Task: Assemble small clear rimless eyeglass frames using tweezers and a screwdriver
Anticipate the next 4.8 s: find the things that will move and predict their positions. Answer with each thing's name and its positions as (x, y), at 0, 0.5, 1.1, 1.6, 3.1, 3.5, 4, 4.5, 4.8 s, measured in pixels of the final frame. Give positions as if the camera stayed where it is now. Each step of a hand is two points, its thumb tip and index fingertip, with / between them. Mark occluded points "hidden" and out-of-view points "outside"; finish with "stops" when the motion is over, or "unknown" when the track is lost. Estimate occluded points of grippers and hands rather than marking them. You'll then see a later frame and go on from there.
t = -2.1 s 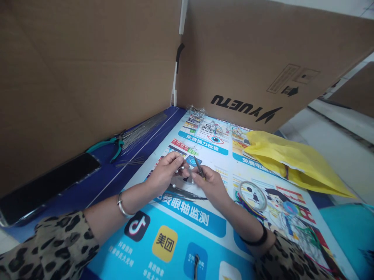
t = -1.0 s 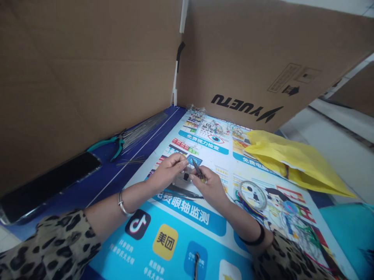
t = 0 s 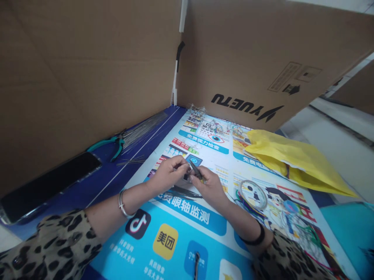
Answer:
small clear piece with thin wire: (189, 169) (189, 169) (189, 169) (187, 168) (185, 166) (185, 166) (185, 166) (184, 156) (182, 157)
left hand: (188, 166)/(188, 171) (187, 164)/(187, 170) (188, 164)/(186, 171) (188, 162)/(187, 168) (187, 166)/(186, 171) (186, 166)/(186, 171) (187, 165)/(186, 171) (183, 157)/(181, 165) (182, 156)/(180, 161)
right hand: (192, 177)/(190, 175) (192, 177)/(189, 174) (193, 176)/(189, 175) (191, 177)/(190, 175) (189, 180)/(188, 179) (189, 180)/(188, 178) (189, 180)/(188, 178) (197, 170)/(196, 170) (196, 172)/(193, 169)

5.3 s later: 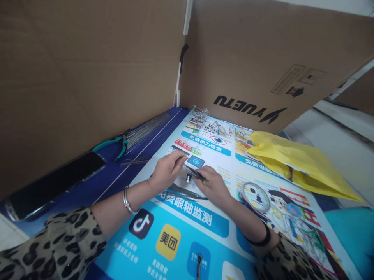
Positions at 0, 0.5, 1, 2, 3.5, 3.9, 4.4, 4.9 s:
needle-nose pliers with yellow grips: (198, 174) (198, 175) (207, 168) (206, 171) (205, 172) (206, 169) (216, 160) (210, 165)
small clear piece with thin wire: (185, 159) (185, 159) (189, 163) (195, 175) (194, 179) (196, 177) (205, 163) (199, 160)
left hand: (185, 159)/(185, 162) (184, 159)/(184, 161) (189, 164)/(188, 166) (192, 180)/(194, 183) (197, 176)/(193, 183) (198, 174)/(194, 181) (205, 160)/(201, 163) (201, 157)/(197, 161)
right hand: (195, 178)/(192, 176) (195, 178)/(192, 177) (198, 173)/(196, 168) (200, 173)/(198, 173) (198, 175)/(196, 176) (199, 172)/(198, 172) (210, 161)/(208, 161) (211, 166)/(209, 164)

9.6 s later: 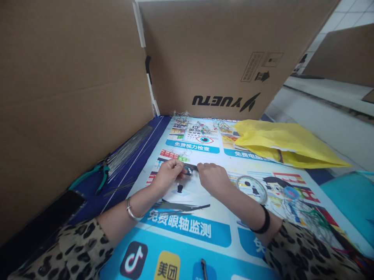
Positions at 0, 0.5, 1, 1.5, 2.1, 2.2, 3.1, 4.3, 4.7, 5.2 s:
needle-nose pliers with yellow grips: (195, 168) (195, 168) (195, 168) (194, 167) (194, 167) (193, 167) (205, 171) (189, 206) (193, 202) (206, 177)
small clear piece with thin wire: (186, 168) (185, 168) (186, 167) (185, 166) (185, 167) (184, 167) (182, 160) (179, 161) (179, 161) (191, 176)
left hand: (185, 164)/(184, 170) (185, 164)/(185, 168) (185, 164)/(184, 168) (185, 164)/(184, 169) (185, 165)/(183, 169) (185, 165)/(183, 169) (181, 166)/(180, 163) (176, 165)/(180, 164) (176, 166)/(180, 165) (188, 177)/(191, 182)
right hand: (203, 171)/(201, 171) (201, 171)/(201, 171) (203, 171)/(201, 170) (202, 171)/(200, 169) (203, 171)/(199, 169) (203, 171)/(199, 169) (216, 173)/(212, 174) (195, 208)/(197, 207) (198, 206)/(199, 207) (207, 187)/(199, 186)

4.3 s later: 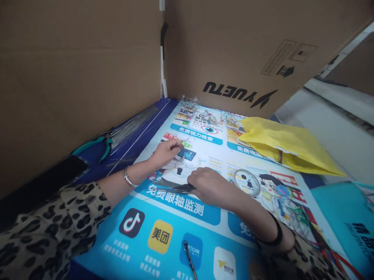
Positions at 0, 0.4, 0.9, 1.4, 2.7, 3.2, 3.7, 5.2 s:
needle-nose pliers with yellow grips: (187, 187) (192, 184) (208, 164) (207, 159) (200, 162) (203, 157) (206, 153) (206, 155)
small clear piece with thin wire: (183, 145) (183, 145) (193, 160) (195, 157) hidden hidden (193, 158) (194, 158)
left hand: (179, 149)/(183, 148) (179, 150)/(184, 149) (191, 161)/(192, 166) (190, 162)/(194, 162) (186, 166)/(186, 166) (185, 159)/(188, 162) (192, 155)/(191, 155) (194, 154)/(194, 159)
right hand: (192, 189)/(194, 189) (196, 188)/(196, 189) (207, 172)/(199, 171) (206, 168)/(201, 169) (200, 165)/(200, 168) (201, 166)/(199, 166) (196, 162)/(197, 160) (195, 162)/(197, 162)

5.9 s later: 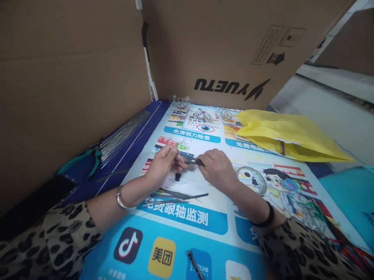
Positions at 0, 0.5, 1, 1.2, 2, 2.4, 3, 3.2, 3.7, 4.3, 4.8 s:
needle-nose pliers with yellow grips: (198, 162) (195, 164) (195, 164) (194, 165) (198, 166) (191, 167) (186, 168) (187, 168) (186, 169) stops
left hand: (180, 148)/(178, 155) (180, 148)/(178, 155) (181, 150)/(180, 157) (181, 150)/(180, 157) (184, 154)/(183, 160) (183, 151)/(182, 159) (186, 154)/(183, 160) (185, 153)/(183, 160) (186, 154)/(183, 159) (187, 154)/(184, 161) (187, 154)/(184, 162)
right hand: (201, 163)/(198, 161) (202, 161)/(200, 161) (201, 162)/(198, 159) (201, 162)/(198, 159) (201, 168)/(199, 168) (200, 164)/(197, 161) (196, 166)/(193, 161) (197, 165)/(194, 161) (195, 166)/(193, 162) stops

